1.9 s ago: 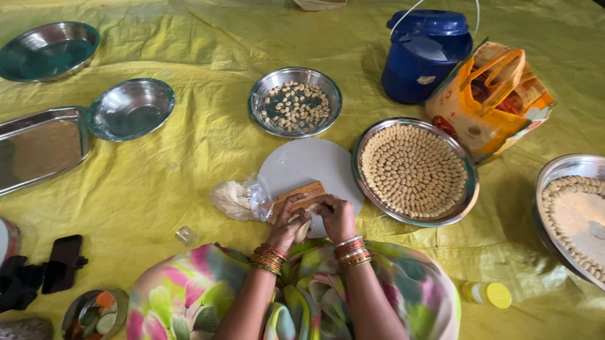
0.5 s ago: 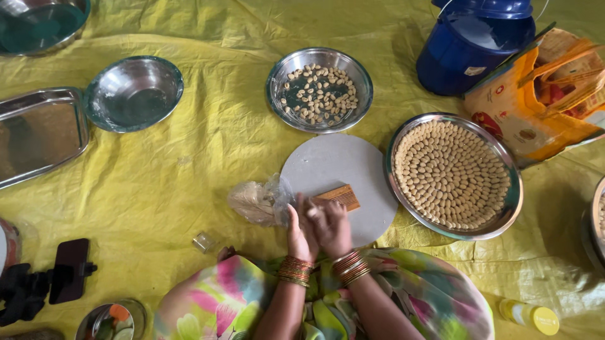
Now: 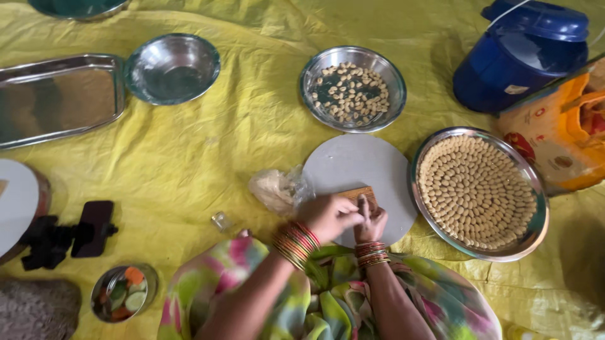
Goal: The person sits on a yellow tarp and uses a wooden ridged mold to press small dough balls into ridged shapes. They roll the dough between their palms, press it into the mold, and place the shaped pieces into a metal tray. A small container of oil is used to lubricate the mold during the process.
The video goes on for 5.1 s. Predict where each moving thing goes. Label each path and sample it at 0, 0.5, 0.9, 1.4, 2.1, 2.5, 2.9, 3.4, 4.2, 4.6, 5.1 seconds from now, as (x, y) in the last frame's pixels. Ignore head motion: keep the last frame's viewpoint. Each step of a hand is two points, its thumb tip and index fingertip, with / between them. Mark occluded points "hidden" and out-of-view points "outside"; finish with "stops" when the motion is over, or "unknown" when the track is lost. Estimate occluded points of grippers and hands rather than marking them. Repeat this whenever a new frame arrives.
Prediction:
dough ball: hidden hidden hidden (350, 222) (351, 224) (351, 222) (350, 218) (344, 211) (334, 199) (322, 204) (334, 199)
left hand: (358, 220)/(353, 212) (131, 279)/(129, 278) (140, 276)/(133, 279) (141, 280)/(134, 276) (209, 220)/(209, 220) (403, 312)/(400, 305) (352, 267)/(352, 259) (362, 272)/(371, 263) (323, 175)/(331, 183) (317, 175)/(336, 186) (327, 179)/(342, 192)
right hand: (364, 197)/(361, 213) (348, 205)/(355, 224) (343, 208)/(350, 227) (337, 208)/(343, 221) (339, 209)/(341, 220) (341, 206)/(343, 217) (338, 204)/(337, 214) (371, 187)/(368, 193) (341, 205)/(342, 181) (319, 215)/(318, 200) (327, 206)/(332, 184)

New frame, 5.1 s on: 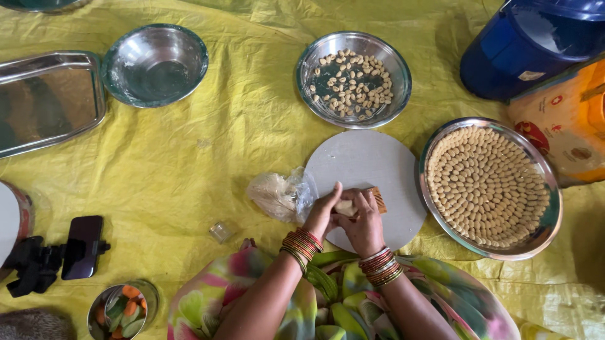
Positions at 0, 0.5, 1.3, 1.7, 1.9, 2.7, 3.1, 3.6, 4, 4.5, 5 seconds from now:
dough ball: (345, 207) (335, 196) (341, 199) (313, 218) (336, 216) (358, 211) (341, 203) (365, 213) (384, 221) (337, 226) (331, 216)
left hand: (337, 185)/(352, 198) (336, 194)/(341, 179) (335, 198)/(329, 183) (290, 183)/(301, 178) (325, 206)/(334, 199) (352, 221)/(341, 181) (341, 204)/(325, 175) (340, 198)/(326, 180) (401, 268)/(375, 207) (339, 194)/(320, 159) (315, 188)/(344, 186)
right hand: (338, 215)/(343, 191) (350, 207)/(354, 183) (340, 207)/(346, 194) (307, 246)/(326, 207) (345, 216)/(344, 189) (378, 211)/(363, 184) (355, 201)/(339, 183) (350, 222)/(338, 198) (404, 190)/(385, 170) (340, 213)/(328, 197) (328, 226)/(331, 190)

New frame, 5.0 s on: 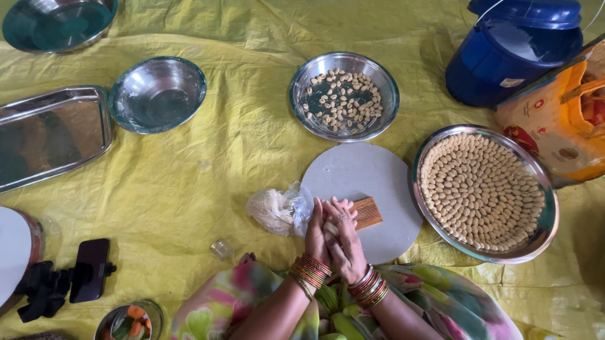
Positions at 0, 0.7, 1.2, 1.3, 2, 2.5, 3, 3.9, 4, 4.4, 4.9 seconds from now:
dough ball: (330, 229) (340, 240) (347, 246) (346, 245) (339, 235) (344, 240) (343, 226) (334, 234) (330, 234) (328, 231) (329, 224)
small dough piece: hidden hidden hidden hidden hidden hidden hidden (380, 195) (380, 193) (381, 194) (356, 204)
left hand: (314, 203)/(342, 200) (371, 231)/(357, 201) (340, 216)/(328, 200) (359, 230)/(348, 204) (335, 209)/(353, 229) (348, 219)/(356, 238) (350, 217)/(357, 222) (329, 214)/(337, 227) (326, 214)/(334, 228) (320, 209)/(341, 218) (339, 205)/(341, 217)
right hand: (326, 239)/(327, 204) (373, 216)/(348, 195) (360, 232)/(338, 213) (377, 221)/(361, 200) (357, 224)/(347, 212) (358, 229)/(352, 220) (359, 214)/(354, 209) (382, 196)/(382, 187) (383, 196)/(383, 189) (381, 194)/(382, 192) (358, 207)/(354, 199)

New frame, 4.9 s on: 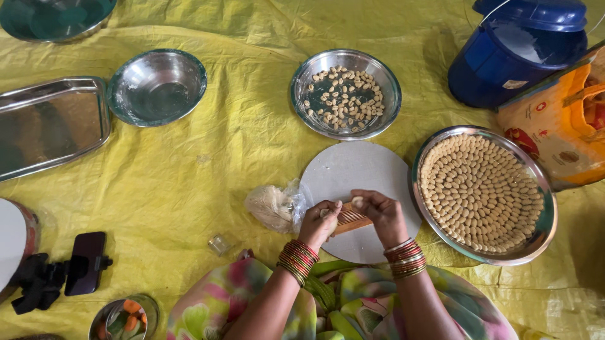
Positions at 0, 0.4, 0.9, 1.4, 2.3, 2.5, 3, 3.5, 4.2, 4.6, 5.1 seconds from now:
small dough piece: (357, 200) (345, 209) (357, 202) (373, 197) hidden hidden hidden hidden (355, 212) (361, 210) (365, 210)
left hand: (340, 202)/(342, 214) (341, 206)/(343, 215) (338, 207)/(339, 213) (325, 211)/(330, 215) (311, 226)/(312, 216) (312, 225)/(314, 213) (314, 224)/(315, 219) stops
right hand: (359, 204)/(355, 195) (347, 215)/(343, 203) (355, 204)/(355, 197) (375, 198)/(373, 192) (373, 193)/(370, 193) (378, 192)/(372, 194) (360, 207)/(361, 202) (343, 216)/(347, 211) (355, 211)/(359, 207) (362, 209)/(367, 205) (369, 209)/(373, 207)

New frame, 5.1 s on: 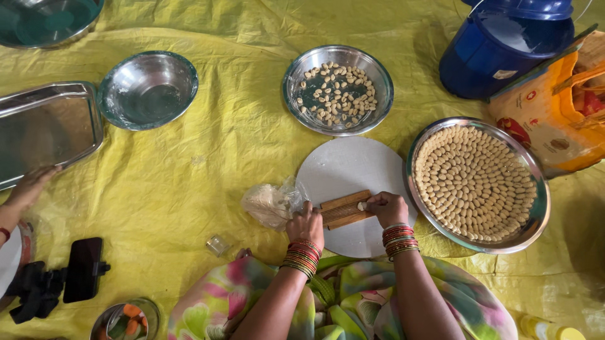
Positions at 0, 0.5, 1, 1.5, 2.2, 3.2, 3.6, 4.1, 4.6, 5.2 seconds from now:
small dough piece: (362, 206) (361, 206) (363, 205) (364, 204) (374, 194) (359, 202) (357, 204) (364, 202) stops
right hand: (366, 205)/(369, 203) (373, 201)/(372, 200) (359, 209)/(371, 199) (361, 212)/(368, 196) (370, 196)/(374, 191) (359, 202)/(364, 200) (355, 204)/(365, 202) (364, 200)/(373, 201) stops

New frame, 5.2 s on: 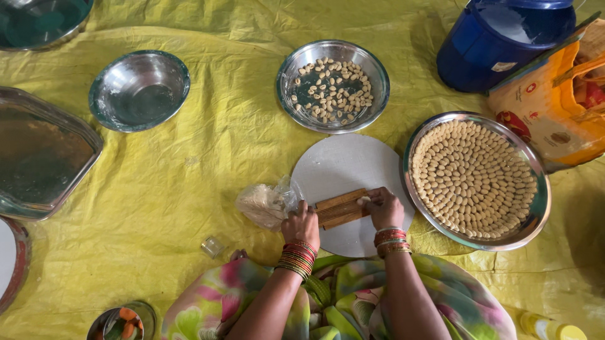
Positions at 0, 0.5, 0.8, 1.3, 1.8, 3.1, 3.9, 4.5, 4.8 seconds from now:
dough ball: hidden hidden (317, 212) (411, 198) (394, 179) stops
small dough piece: (364, 200) (387, 182) (387, 182) (387, 182) hidden hidden hidden hidden hidden
small clear oil bottle: (540, 325) (540, 325) (540, 325) (540, 325) (540, 325) (446, 233) (351, 242) (341, 208) (339, 203)
yellow bottle lid: (572, 333) (572, 333) (572, 333) (572, 333) (572, 333) (475, 227) (353, 243) (376, 237) (357, 230)
left hand: (309, 225)/(307, 217) (312, 225)/(308, 214) (298, 186)/(318, 184) (341, 215)/(357, 209) (331, 219)/(325, 205) (378, 252)/(359, 201) (362, 258)/(369, 236) (355, 229)/(348, 199) (350, 219)/(337, 194)
right hand: (358, 202)/(370, 197) (396, 189)/(397, 174) (322, 225)/(326, 197) (428, 194)/(417, 192) (456, 184)/(458, 185) (463, 219)/(479, 224) (349, 236)/(354, 224) (372, 230)/(369, 221) (351, 238)/(363, 195)

